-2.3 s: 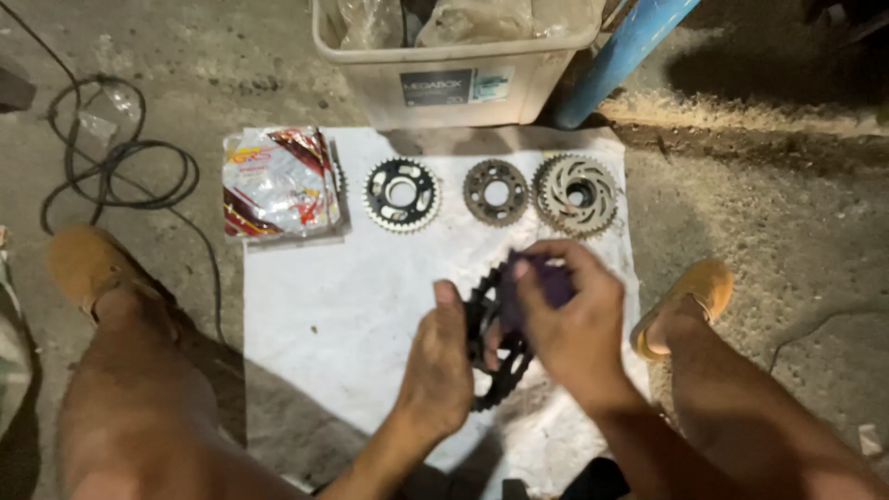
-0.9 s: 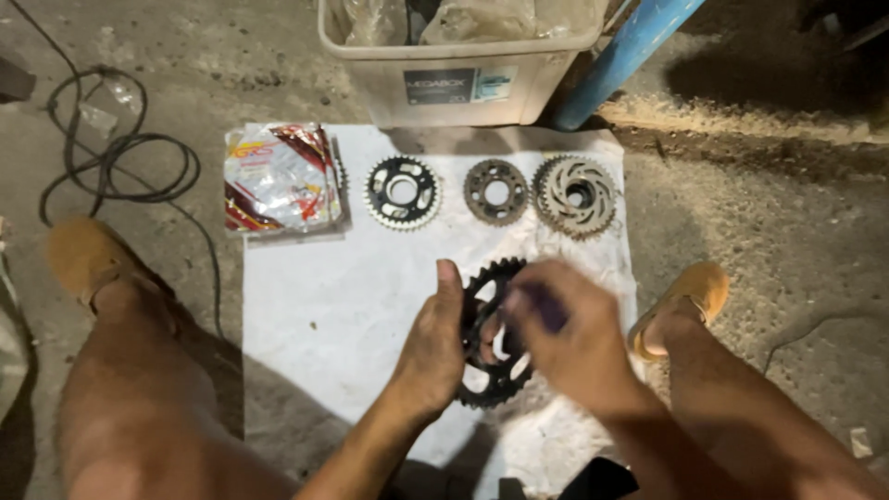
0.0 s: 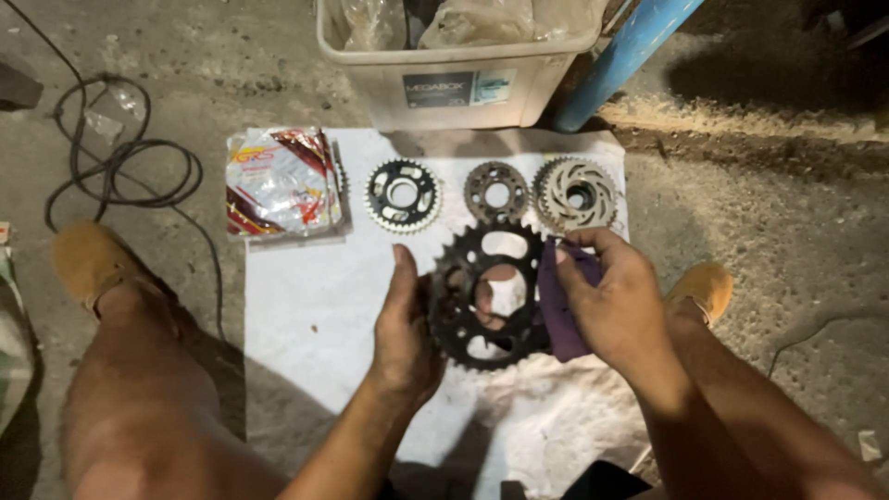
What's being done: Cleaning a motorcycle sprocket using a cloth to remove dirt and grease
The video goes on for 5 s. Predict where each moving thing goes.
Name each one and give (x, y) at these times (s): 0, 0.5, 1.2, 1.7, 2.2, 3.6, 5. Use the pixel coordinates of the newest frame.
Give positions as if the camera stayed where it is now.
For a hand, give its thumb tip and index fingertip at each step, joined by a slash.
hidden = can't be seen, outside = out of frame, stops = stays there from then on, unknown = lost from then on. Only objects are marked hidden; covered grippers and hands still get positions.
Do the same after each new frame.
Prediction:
black motorcycle sprocket: (495, 293) (491, 316) (491, 328) (495, 324) (493, 330) (486, 348) (486, 345)
purple cloth: (564, 299) (505, 311) (540, 301) (545, 290) (545, 296) (527, 304) (513, 324)
left hand: (394, 252)/(482, 273) (419, 268)/(457, 329) (417, 279)/(494, 282) (422, 280)/(489, 291) (429, 282)/(503, 303) (419, 272)/(501, 337) (429, 290)/(489, 349)
right hand: (560, 265)/(562, 242) (485, 311)/(479, 293) (521, 284)/(527, 273) (529, 269)/(538, 254) (536, 263)/(540, 247) (511, 284)/(513, 281) (486, 316)/(486, 306)

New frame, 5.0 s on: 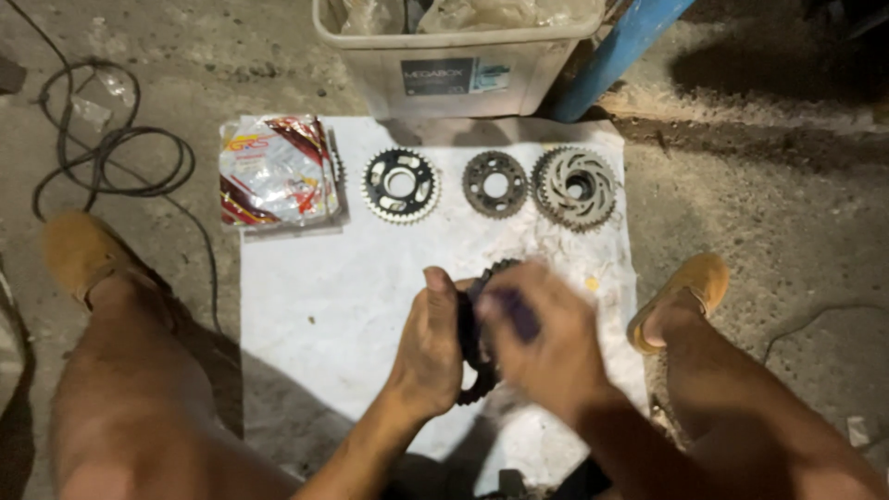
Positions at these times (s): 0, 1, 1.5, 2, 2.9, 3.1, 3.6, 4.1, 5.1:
black motorcycle sprocket: (486, 332) (487, 324) (487, 328) (502, 334) (492, 316) (493, 286) (479, 291) (487, 313) (507, 341)
purple cloth: (513, 311) (517, 313) (532, 284) (588, 273) (563, 310) (569, 302) (592, 298) (508, 305) (515, 332)
left hand: (429, 276)/(488, 336) (415, 250)/(479, 292) (412, 238)/(492, 267) (415, 244)/(507, 259) (388, 223)/(493, 240) (346, 230)/(472, 213) (365, 232)/(464, 213) (411, 254)/(491, 264) (432, 271)/(520, 296)
right hand: (486, 303)/(486, 292) (492, 303)/(492, 287) (514, 273)/(511, 262) (581, 238)/(586, 215) (543, 276)/(551, 295) (541, 273)/(557, 297) (593, 231)/(608, 213) (500, 289)/(495, 264) (501, 321)/(506, 314)

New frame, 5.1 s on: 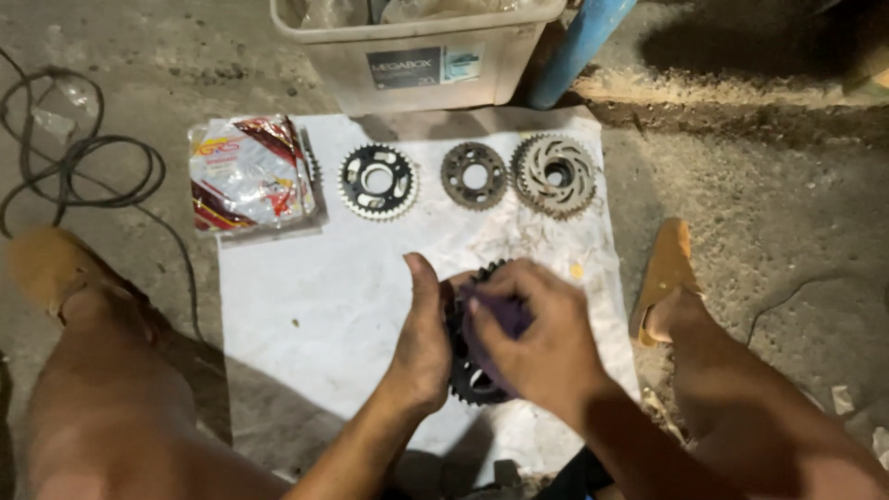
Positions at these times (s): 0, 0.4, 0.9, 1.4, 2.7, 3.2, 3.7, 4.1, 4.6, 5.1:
black motorcycle sprocket: (489, 332) (489, 329) (480, 325) (485, 312) (472, 300) (480, 299) (463, 266) (476, 292) (470, 294) (474, 287)
purple cloth: (496, 322) (491, 324) (491, 327) (574, 280) (562, 290) (572, 318) (523, 291) (523, 315) (514, 268) (504, 257)
left hand: (410, 266)/(501, 287) (403, 261)/(495, 305) (383, 252)/(494, 295) (369, 250)/(483, 267) (341, 234)/(464, 243) (355, 212)/(442, 224) (479, 271)/(506, 294) (434, 248)/(489, 275) (419, 245)/(476, 294) (435, 244)/(482, 320)
right hand: (481, 313)/(486, 305) (466, 314)/(478, 306) (472, 301)/(481, 294) (568, 220)/(571, 204) (562, 230)/(547, 242) (540, 267)/(550, 292) (503, 276)/(506, 290) (505, 246)/(510, 235) (487, 247)/(500, 221) (480, 248)/(494, 236)

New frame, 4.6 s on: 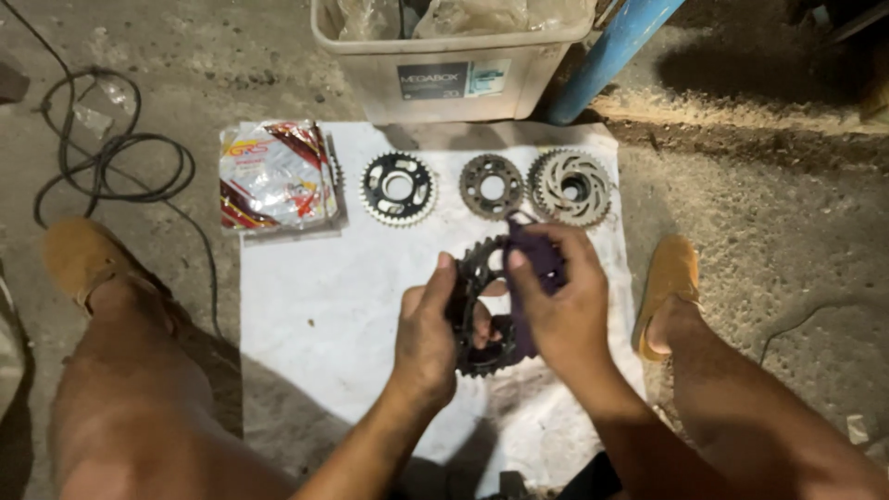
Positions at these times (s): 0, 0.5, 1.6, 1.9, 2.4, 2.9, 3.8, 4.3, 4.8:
black motorcycle sprocket: (489, 306) (495, 299) (499, 317) (491, 320) (494, 320) (496, 320) (499, 336) (499, 337) (505, 341)
purple cloth: (533, 282) (525, 271) (506, 319) (507, 314) (515, 314) (534, 291) (542, 299) (539, 309) (548, 305)
left hand: (441, 255)/(495, 306) (459, 256)/(500, 332) (431, 274)/(485, 347) (421, 270)/(490, 352) (418, 267)/(491, 347) (424, 269)/(501, 349) (457, 277)/(500, 333) (464, 268)/(499, 356) (468, 279)/(492, 356)
right hand: (508, 260)/(521, 236) (502, 262)/(515, 250) (485, 312)/(490, 302) (477, 306)/(482, 296) (485, 308)/(491, 303) (513, 275)/(519, 271) (524, 283)/(523, 271) (509, 305)/(521, 292) (521, 300)/(527, 288)

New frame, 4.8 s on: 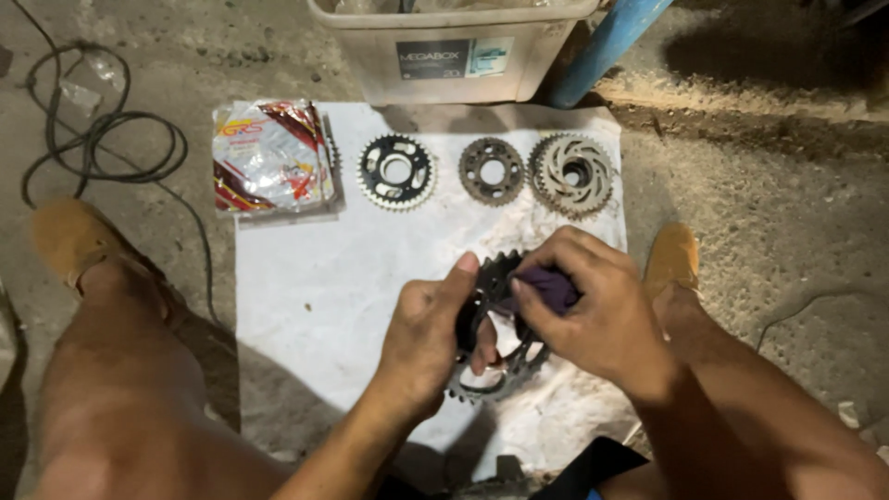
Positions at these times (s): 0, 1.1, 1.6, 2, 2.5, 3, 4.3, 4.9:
black motorcycle sprocket: (501, 325) (506, 325) (494, 310) (493, 291) (493, 287) (497, 319) (492, 325) (494, 327)
purple cloth: (546, 289) (574, 297) (571, 281) (507, 314) (475, 364) (494, 331) (507, 316) (507, 315)
left hand: (464, 262)/(488, 340) (458, 250)/(491, 305) (450, 250)/(501, 285) (421, 244)/(458, 287) (420, 244)/(488, 258) (448, 262)/(502, 293) (431, 264)/(472, 314) (435, 268)/(479, 339)
right hand: (518, 284)/(525, 272) (557, 273)/(555, 269) (567, 265)/(561, 223) (492, 316)/(484, 277) (469, 371)/(457, 332) (476, 317)/(479, 301) (482, 297)/(491, 288) (484, 291)/(498, 281)

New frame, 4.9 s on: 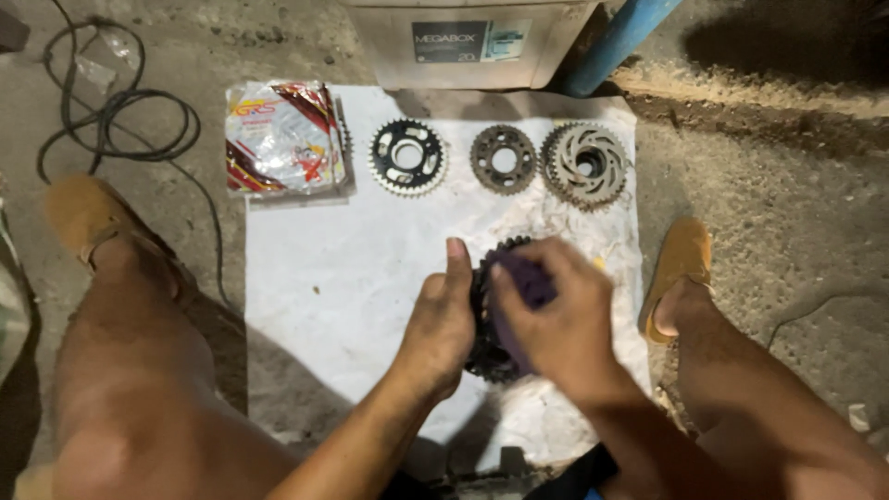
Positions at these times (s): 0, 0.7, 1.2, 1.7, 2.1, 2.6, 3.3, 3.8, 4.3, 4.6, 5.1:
black motorcycle sprocket: (506, 310) (505, 306) (503, 304) (498, 302) (499, 279) (504, 285) (494, 321) (514, 315) (520, 305) (513, 314) (499, 329)
purple cloth: (520, 297) (520, 299) (518, 294) (516, 293) (564, 276) (530, 339) (504, 387) (517, 377) (615, 289) (507, 330) (527, 322)
left hand: (447, 249)/(490, 321) (450, 246)/(484, 330) (444, 245)/(481, 328) (438, 240)/(477, 325) (435, 202)/(494, 272) (423, 223)/(486, 224) (451, 231)/(537, 235) (483, 256)/(519, 289) (471, 238)/(531, 256) (442, 240)/(516, 277) (409, 250)/(512, 320)
right hand: (497, 272)/(511, 263) (498, 273)/(524, 284) (500, 268)/(527, 281) (497, 270)/(528, 281) (544, 238)/(558, 249) (526, 271)/(507, 257) (479, 354)/(480, 362) (495, 338)/(500, 344) (649, 211)/(612, 201) (480, 350)/(483, 305) (504, 291)/(509, 267)

